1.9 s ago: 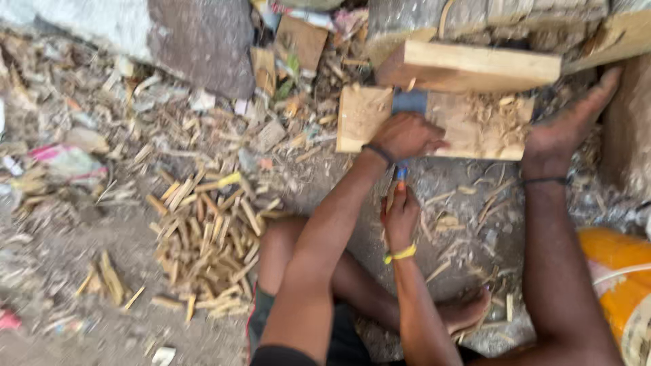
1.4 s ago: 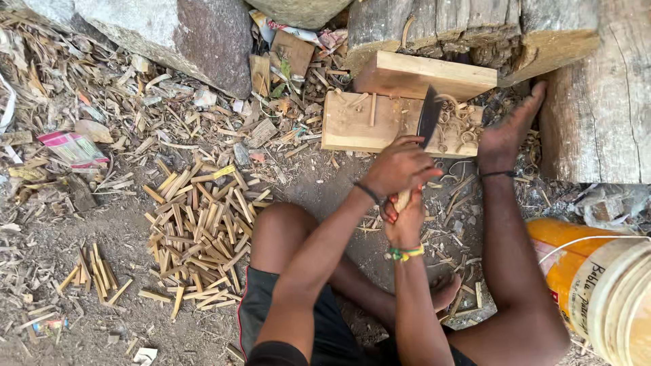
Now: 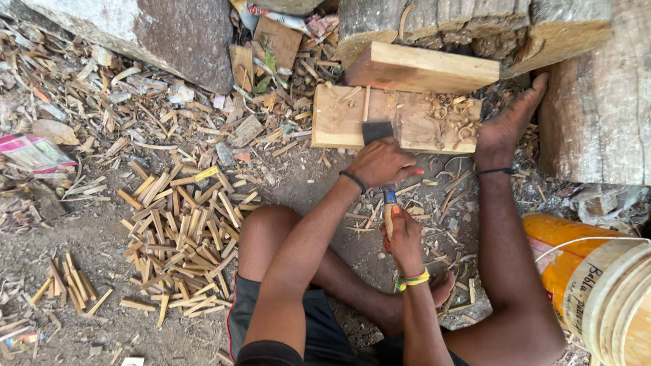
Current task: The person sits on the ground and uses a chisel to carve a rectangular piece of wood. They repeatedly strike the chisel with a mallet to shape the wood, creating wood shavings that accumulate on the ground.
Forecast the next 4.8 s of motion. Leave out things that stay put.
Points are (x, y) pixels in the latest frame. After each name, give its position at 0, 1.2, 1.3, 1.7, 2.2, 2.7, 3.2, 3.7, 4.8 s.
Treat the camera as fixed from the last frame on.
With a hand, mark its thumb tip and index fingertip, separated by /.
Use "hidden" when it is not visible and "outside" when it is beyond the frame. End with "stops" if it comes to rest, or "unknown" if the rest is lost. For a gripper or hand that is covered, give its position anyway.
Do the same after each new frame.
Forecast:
wide-bladed chisel with wooden handle: (387, 181) (382, 150) (400, 155) (411, 188) (412, 190) (392, 185) (385, 183) (377, 176) (453, 154)
left hand: (420, 173)/(404, 169) (418, 150)/(404, 144) (410, 159)/(399, 150) (372, 133)/(369, 107) (370, 130)/(360, 110) (426, 187)/(428, 148) (417, 177)/(411, 165) (401, 157)/(415, 142) (395, 152)/(393, 122)
right hand: (398, 210)/(386, 222) (393, 177)/(377, 186) (408, 180)/(389, 186) (415, 213)/(399, 220) (416, 216)/(403, 222) (399, 215)/(386, 221) (394, 212)/(381, 221) (382, 204)/(371, 217) (451, 186)/(425, 187)

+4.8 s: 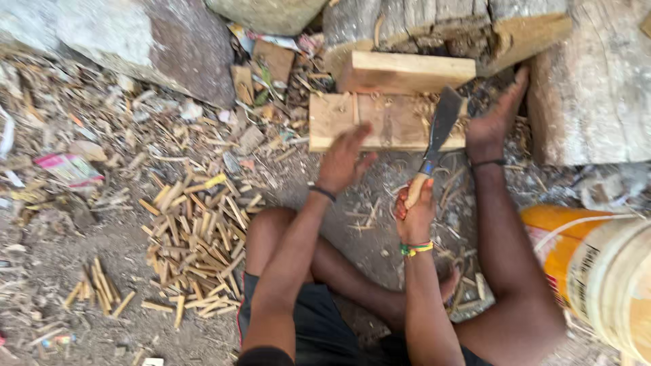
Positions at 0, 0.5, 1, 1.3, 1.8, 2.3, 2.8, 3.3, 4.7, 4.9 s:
wide-bladed chisel with wooden handle: (431, 153) (408, 190) (394, 188) (375, 181) (367, 174) (366, 151) (363, 150) (402, 171) (376, 185) (376, 185)
left hand: (374, 156)/(368, 129) (357, 142)/(347, 117) (360, 137)/(341, 105) (403, 172)/(402, 138) (393, 159)/(396, 153) (387, 132)/(393, 126) (369, 145)/(367, 131) (362, 144)/(351, 118) (407, 174)/(399, 169) (405, 173)/(397, 169)
right hand: (434, 184)/(410, 187) (413, 218)/(400, 225) (400, 217)/(389, 218) (385, 209)/(374, 219) (373, 198)/(365, 210) (360, 175)/(364, 180) (373, 169)/(360, 181) (405, 194)/(393, 204) (389, 211)/(380, 223) (389, 211)/(379, 218)

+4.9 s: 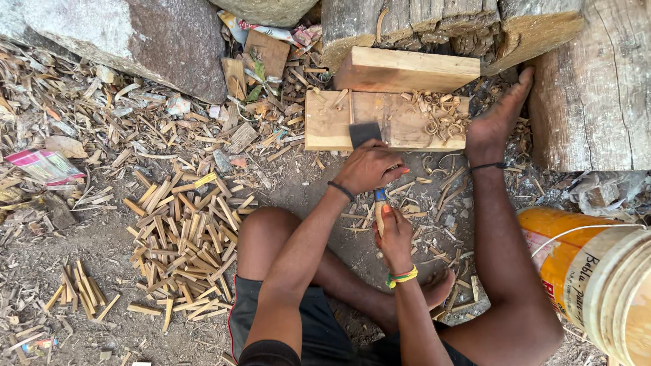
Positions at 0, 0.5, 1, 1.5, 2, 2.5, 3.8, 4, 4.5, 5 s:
wide-bladed chisel with wooden handle: (376, 182) (370, 177) (369, 169) (373, 154) (384, 180) (378, 182) (368, 172) (367, 170) (370, 152) (368, 153)
left hand: (407, 172)/(398, 166) (393, 164)/(393, 160) (395, 152)/(394, 148) (408, 141)/(402, 134) (419, 177)/(409, 167) (411, 177)/(405, 164) (399, 150)/(412, 128) (398, 147)/(412, 127) (395, 116)/(405, 108) (409, 135)/(416, 113)
right hand: (387, 208)/(377, 215) (378, 204)/(370, 218) (373, 195)/(363, 204) (382, 184)/(372, 194) (392, 206)/(381, 217) (388, 207)/(378, 217) (371, 201)/(363, 215) (370, 198)/(363, 211) (373, 181)/(365, 197) (379, 177)/(365, 189)

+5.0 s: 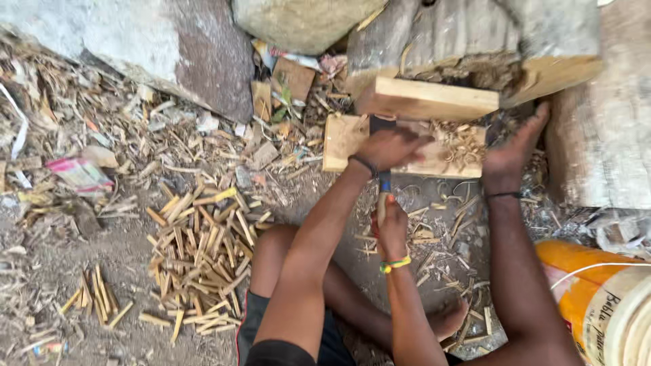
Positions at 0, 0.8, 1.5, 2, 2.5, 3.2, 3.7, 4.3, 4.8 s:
wide-bladed chisel with wooden handle: (384, 171) (394, 195) (386, 184) (386, 154) (479, 201) (530, 256) (482, 302) (459, 304) (450, 298)
small pale wooden stick: (371, 121) (371, 121) (371, 121) (378, 123) (385, 126) (365, 195) (237, 262) (97, 300) hidden
left hand: (426, 157)/(435, 136) (427, 191)/(421, 178) (411, 167)/(417, 166) (411, 140)/(415, 134) (390, 155)/(372, 132) (356, 206)/(358, 200) (234, 275)/(234, 262) (108, 307)/(99, 308) (156, 285)/(152, 279)
right hand: (393, 196)/(378, 206) (402, 222)/(391, 230) (389, 210)/(378, 221) (383, 188)/(371, 195) (475, 226)/(452, 227) (523, 284)/(495, 278) (476, 324)/(460, 321) (459, 327)/(439, 325) (452, 316)/(433, 317)

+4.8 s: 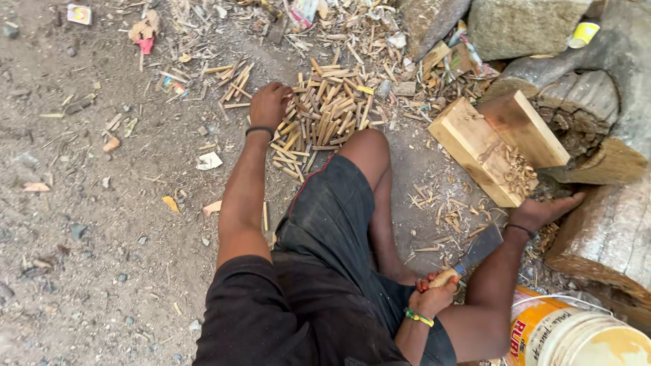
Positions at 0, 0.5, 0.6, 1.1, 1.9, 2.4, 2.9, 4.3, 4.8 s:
wide-bladed chisel with wooden handle: (465, 263) (463, 277) (460, 275) (458, 272) (474, 267) (489, 257) (483, 248) (479, 174) (480, 176)
left hand: (287, 99)/(290, 93) (294, 99)/(298, 89) (299, 103)/(300, 93) (301, 101)/(295, 100) (490, 158)/(494, 160) (495, 128)/(504, 130) (494, 143)/(500, 120) (515, 188)/(523, 178) (511, 192)/(500, 183)
right hand: (458, 279)/(441, 274) (455, 290)/(440, 285) (451, 289)/(437, 283) (448, 284)/(444, 281) (588, 207)/(647, 203) (585, 199)/(642, 184) (573, 193)/(627, 179) (572, 194)/(615, 180) (600, 181)/(617, 179)

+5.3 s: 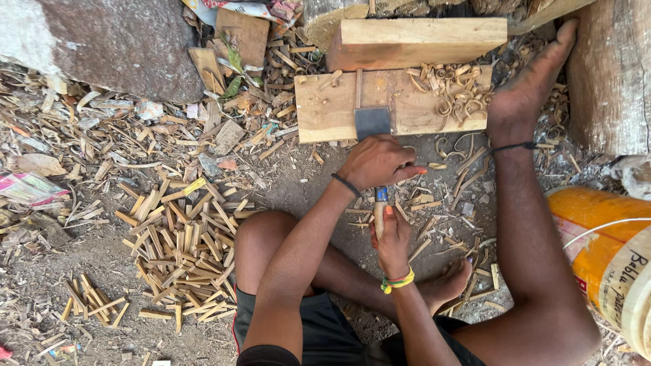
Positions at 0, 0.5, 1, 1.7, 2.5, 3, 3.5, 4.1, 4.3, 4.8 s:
wide-bladed chisel with wooden handle: (378, 176) (376, 172) (378, 137) (416, 156) (388, 174) (384, 171) (384, 159) (385, 142) (383, 143) (399, 172)
left hand: (423, 173)/(406, 164) (417, 166)/(407, 156) (426, 120)/(417, 115) (459, 174)/(446, 162) (421, 172)/(416, 160) (410, 157)/(416, 153) (410, 147)/(414, 142) (410, 118)/(415, 118) (406, 125)/(407, 119) (369, 128)/(361, 100)
right hand: (536, 64)/(570, 31) (524, 62)/(572, 31) (524, 69)/(574, 23) (524, 92)/(577, 38) (538, 80)/(582, 35) (558, 56)/(589, 23) (554, 54)/(592, 23) (517, 82)/(584, 35) (538, 81)/(589, 33) (534, 88)/(586, 42)

